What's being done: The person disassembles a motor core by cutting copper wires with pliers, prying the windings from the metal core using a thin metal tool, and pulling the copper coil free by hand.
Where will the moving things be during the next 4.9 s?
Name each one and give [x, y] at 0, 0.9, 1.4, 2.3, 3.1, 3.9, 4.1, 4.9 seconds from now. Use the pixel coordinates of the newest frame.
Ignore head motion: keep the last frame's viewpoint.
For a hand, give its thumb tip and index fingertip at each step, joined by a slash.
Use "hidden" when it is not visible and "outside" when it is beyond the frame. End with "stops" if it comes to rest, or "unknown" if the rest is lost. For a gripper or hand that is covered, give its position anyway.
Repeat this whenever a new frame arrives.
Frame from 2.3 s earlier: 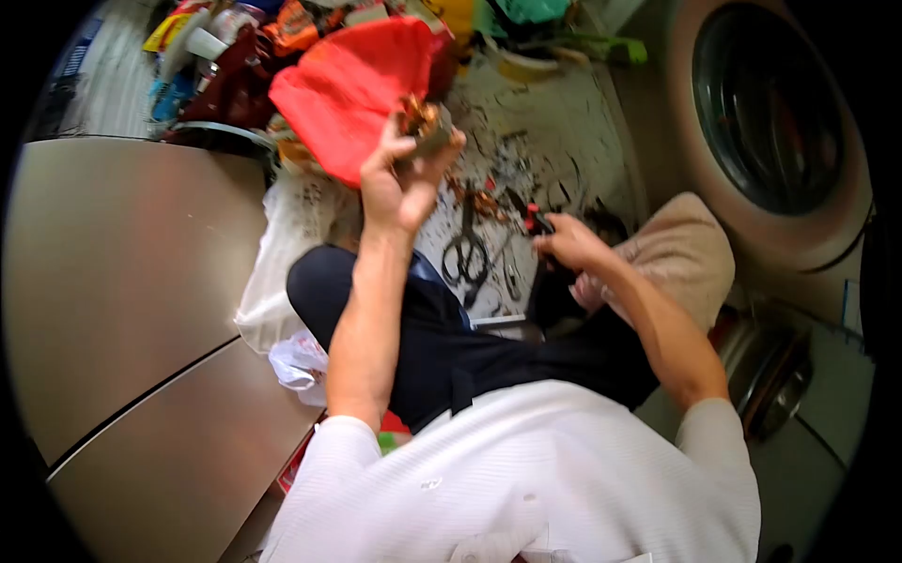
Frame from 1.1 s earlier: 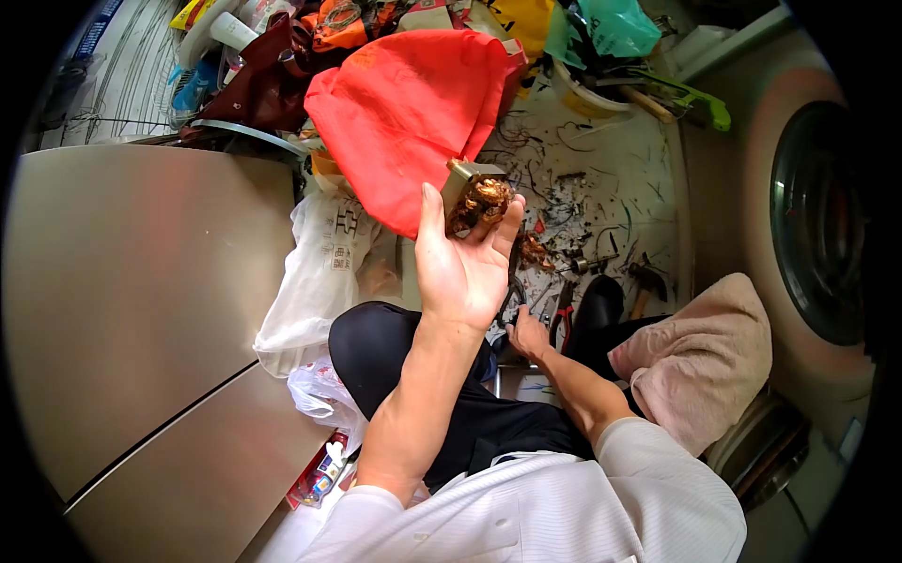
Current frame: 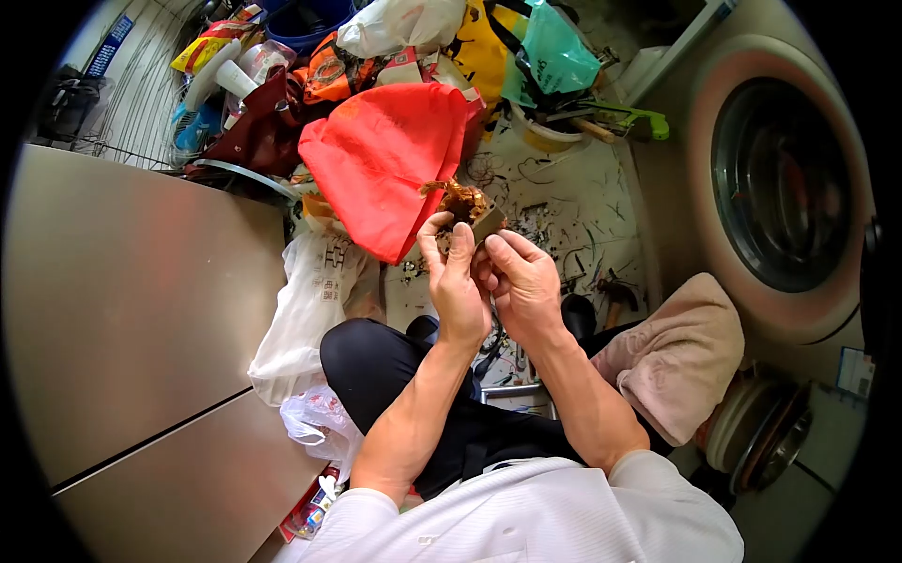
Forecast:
motor core with copper windings: [469, 214] [445, 218] [462, 219] [476, 211] [503, 208] [486, 212] [499, 213] [454, 197]
left hand: [454, 227]/[449, 215] [398, 214]/[450, 205] [420, 215]/[469, 208] [429, 205]/[485, 202] [457, 208]/[513, 202] [440, 208]/[504, 206] [450, 207]/[514, 205] [410, 201]/[459, 184]
right hand: [493, 240]/[482, 239] [500, 254]/[495, 256] [481, 245]/[483, 233] [524, 272]/[524, 270] [499, 240]/[499, 233] [538, 246]/[544, 237] [531, 241]/[536, 228] [527, 348]/[531, 350]

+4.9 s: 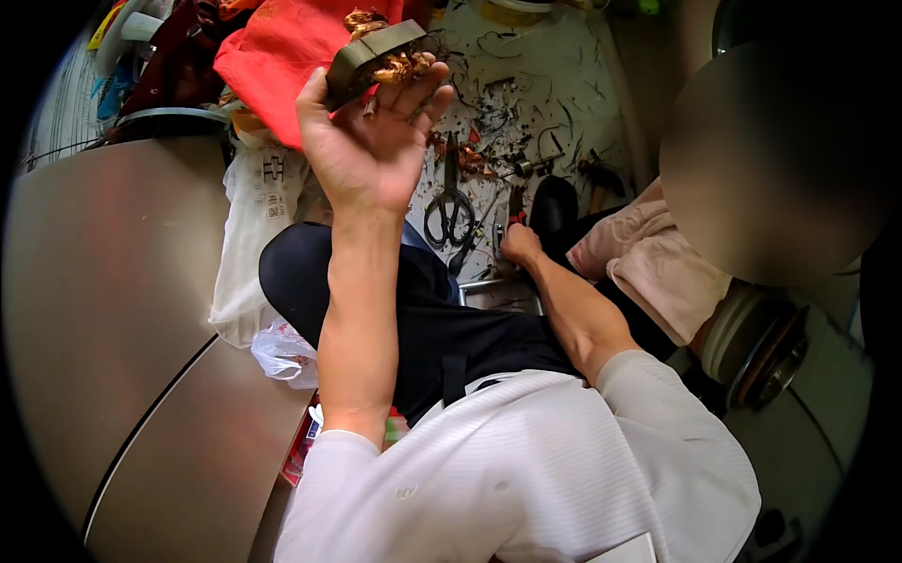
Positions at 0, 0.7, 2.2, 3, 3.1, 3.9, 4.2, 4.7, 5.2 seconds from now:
motor core with copper windings: [378, 59] [399, 78] [394, 75] [398, 78] [387, 79] [368, 76] [461, 122] [379, 93] [378, 84]
long black-handled screwdriver: [469, 242] [470, 236] outside outside outside outside outside outside hidden
left hand: [316, 74]/[385, 43] [348, 84]/[410, 62] [315, 58]/[382, 33] [352, 53]/[373, 30] [344, 58]/[366, 34] [347, 57]/[352, 19] [433, 83]/[452, 65] [305, 86]/[373, 60] [313, 73]/[363, 50]
right hand: [504, 238]/[509, 240] [463, 244]/[474, 247] [571, 259]/[569, 226] [579, 262]/[555, 217] [558, 260]/[538, 219] [571, 245]/[553, 206] [611, 252]/[587, 226] [571, 262]/[565, 228] [569, 266]/[557, 230]

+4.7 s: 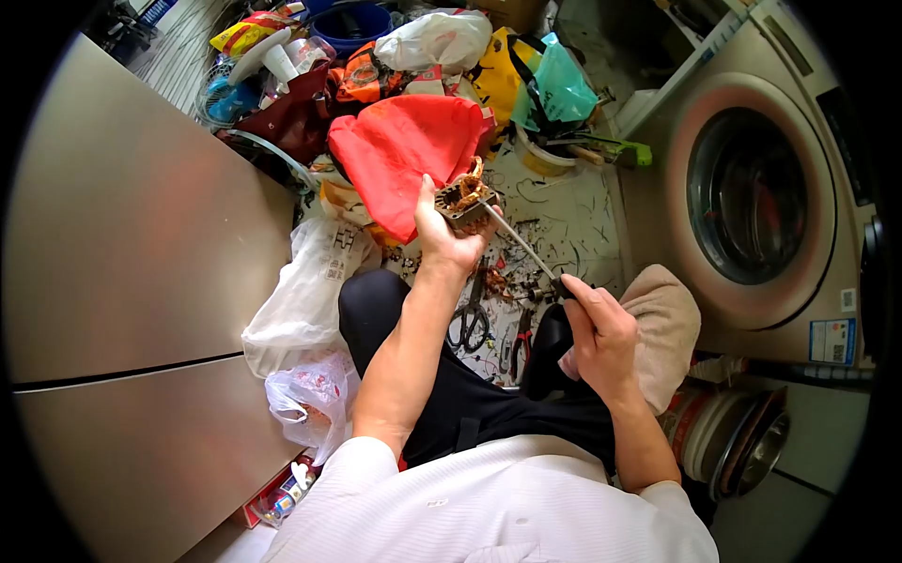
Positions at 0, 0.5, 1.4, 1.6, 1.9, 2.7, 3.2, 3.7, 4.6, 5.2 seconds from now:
motor core with copper windings: [465, 200] [470, 193] [457, 187] [446, 192] [447, 197] [434, 195] [420, 196] [428, 198] [432, 204] [446, 207]
long black-handled screwdriver: [538, 263] [538, 261] [515, 269] [516, 263] [503, 278] [494, 276] [484, 270] [499, 271] [494, 270] [511, 277]
left hand: [421, 179]/[469, 178] [435, 172]/[467, 169] [442, 172]/[449, 151] [432, 178]/[440, 157] [436, 187]/[439, 166] [418, 182]/[419, 159] [403, 185]/[407, 162] [406, 190]/[413, 170] [409, 194]/[420, 177] [427, 197]/[434, 178]
right hand: [570, 305]/[568, 277] [569, 302]/[563, 274] [541, 305]/[539, 278] [544, 299]/[542, 270] [527, 312]/[524, 285] [516, 309]/[513, 283] [509, 301]/[504, 276] [524, 301]/[518, 272] [521, 301]/[516, 276] [546, 308]/[534, 280]

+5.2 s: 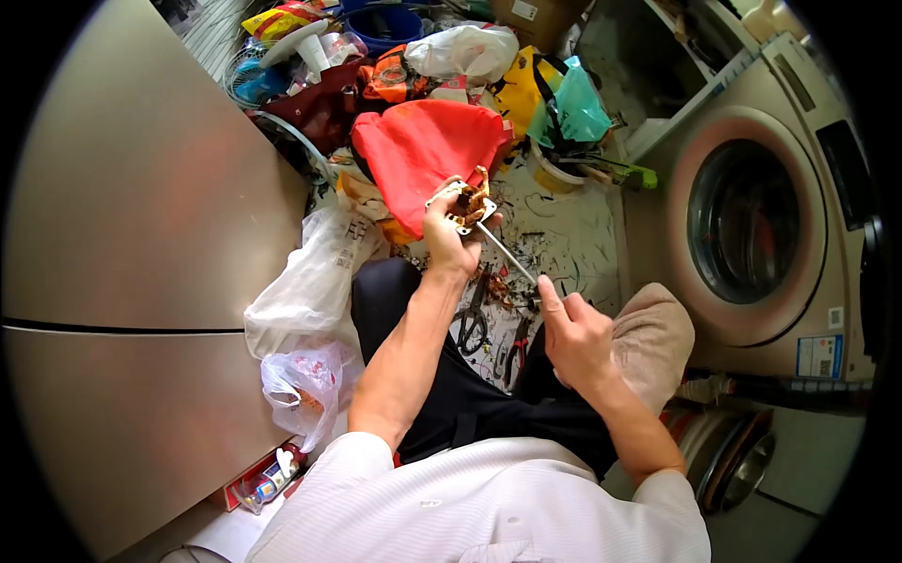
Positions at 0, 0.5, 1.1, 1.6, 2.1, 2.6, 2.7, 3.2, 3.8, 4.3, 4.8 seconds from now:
motor core with copper windings: [467, 204] [451, 196] [471, 197] [469, 209] [484, 232] [510, 265] [507, 276] [508, 302] [466, 264] [465, 252] [454, 236]
long black-handled screwdriver: [524, 272] [512, 263] [533, 266] [523, 281] [529, 307] [527, 339] [525, 348] [523, 371] [520, 330] [523, 323] [494, 310]
left hand: [451, 193]/[458, 177] [436, 184]/[439, 164] [463, 188]/[464, 164] [434, 172]/[468, 168] [454, 195]/[492, 194] [492, 238]/[519, 226] [496, 256]/[519, 243] [499, 293]/[520, 274] [446, 247]/[464, 233] [431, 230]/[451, 237] [417, 210]/[432, 224]
right hand: [554, 304]/[545, 276] [535, 290]/[526, 268] [557, 291]/[549, 277] [540, 308]/[530, 305] [549, 331]/[544, 350] [542, 351]/[536, 385] [537, 357]/[532, 391] [534, 383]/[534, 415] [536, 352]/[543, 377] [539, 365]/[546, 380] [490, 351]/[503, 370]

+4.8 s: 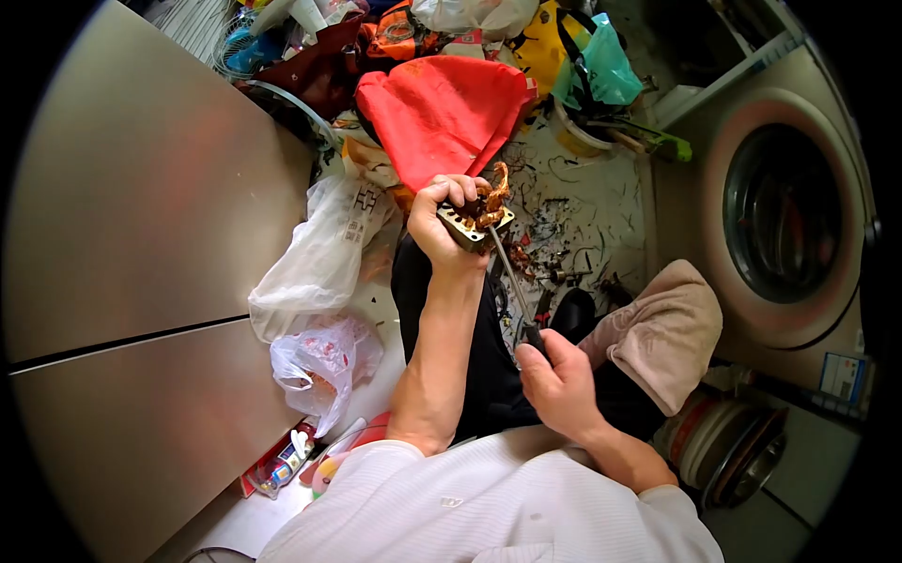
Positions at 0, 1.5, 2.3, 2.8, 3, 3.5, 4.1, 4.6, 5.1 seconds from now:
motor core with copper windings: [476, 215] [474, 212] [487, 206] [503, 219] [518, 241] [561, 298] [579, 374] [587, 325] [529, 261]
long black-handled screwdriver: [521, 303] [499, 300] [558, 281] [561, 297] [575, 316] [589, 372] [593, 432] [602, 401] [581, 337]
left hand: [431, 184]/[450, 201] [426, 186]/[445, 198] [475, 187]/[483, 164] [499, 196]/[502, 174] [523, 226]/[522, 194] [551, 303]/[569, 256] [564, 373]/[602, 338] [584, 332]/[603, 294] [511, 224]/[535, 230]
right hand: [517, 350]/[530, 371] [479, 337]/[483, 348] [569, 313]/[588, 327] [566, 330]/[587, 329] [584, 351]/[606, 347] [597, 388]/[593, 413] [598, 436]/[602, 459] [610, 412]/[609, 451] [599, 380]/[585, 346]

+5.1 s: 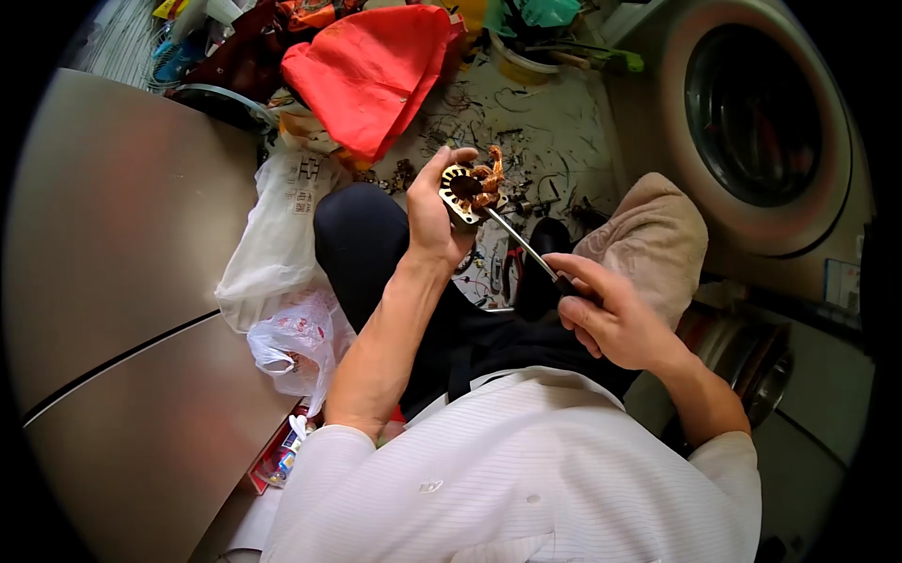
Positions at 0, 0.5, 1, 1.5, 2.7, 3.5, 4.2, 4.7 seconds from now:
motor core with copper windings: [469, 189] [450, 172] [444, 159] [460, 166] [489, 182] [439, 134] [481, 140] [477, 137]
long black-handled screwdriver: [537, 259] [505, 231] [493, 219] [522, 188] [547, 173] [493, 259] [506, 233] [506, 233]
left hand: [441, 153]/[470, 154] [423, 151]/[444, 145] [411, 143]/[432, 129] [417, 134]/[454, 142] [469, 154]/[486, 166] [407, 118]/[445, 130] [448, 128]/[476, 149] [441, 127]/[471, 140]
right hand: [566, 305]/[545, 269] [520, 266]/[502, 232] [498, 250]/[488, 212] [554, 220]/[524, 200] [591, 202]/[558, 176] [484, 242]/[492, 245] [480, 131]/[486, 109] [489, 134]/[497, 120]

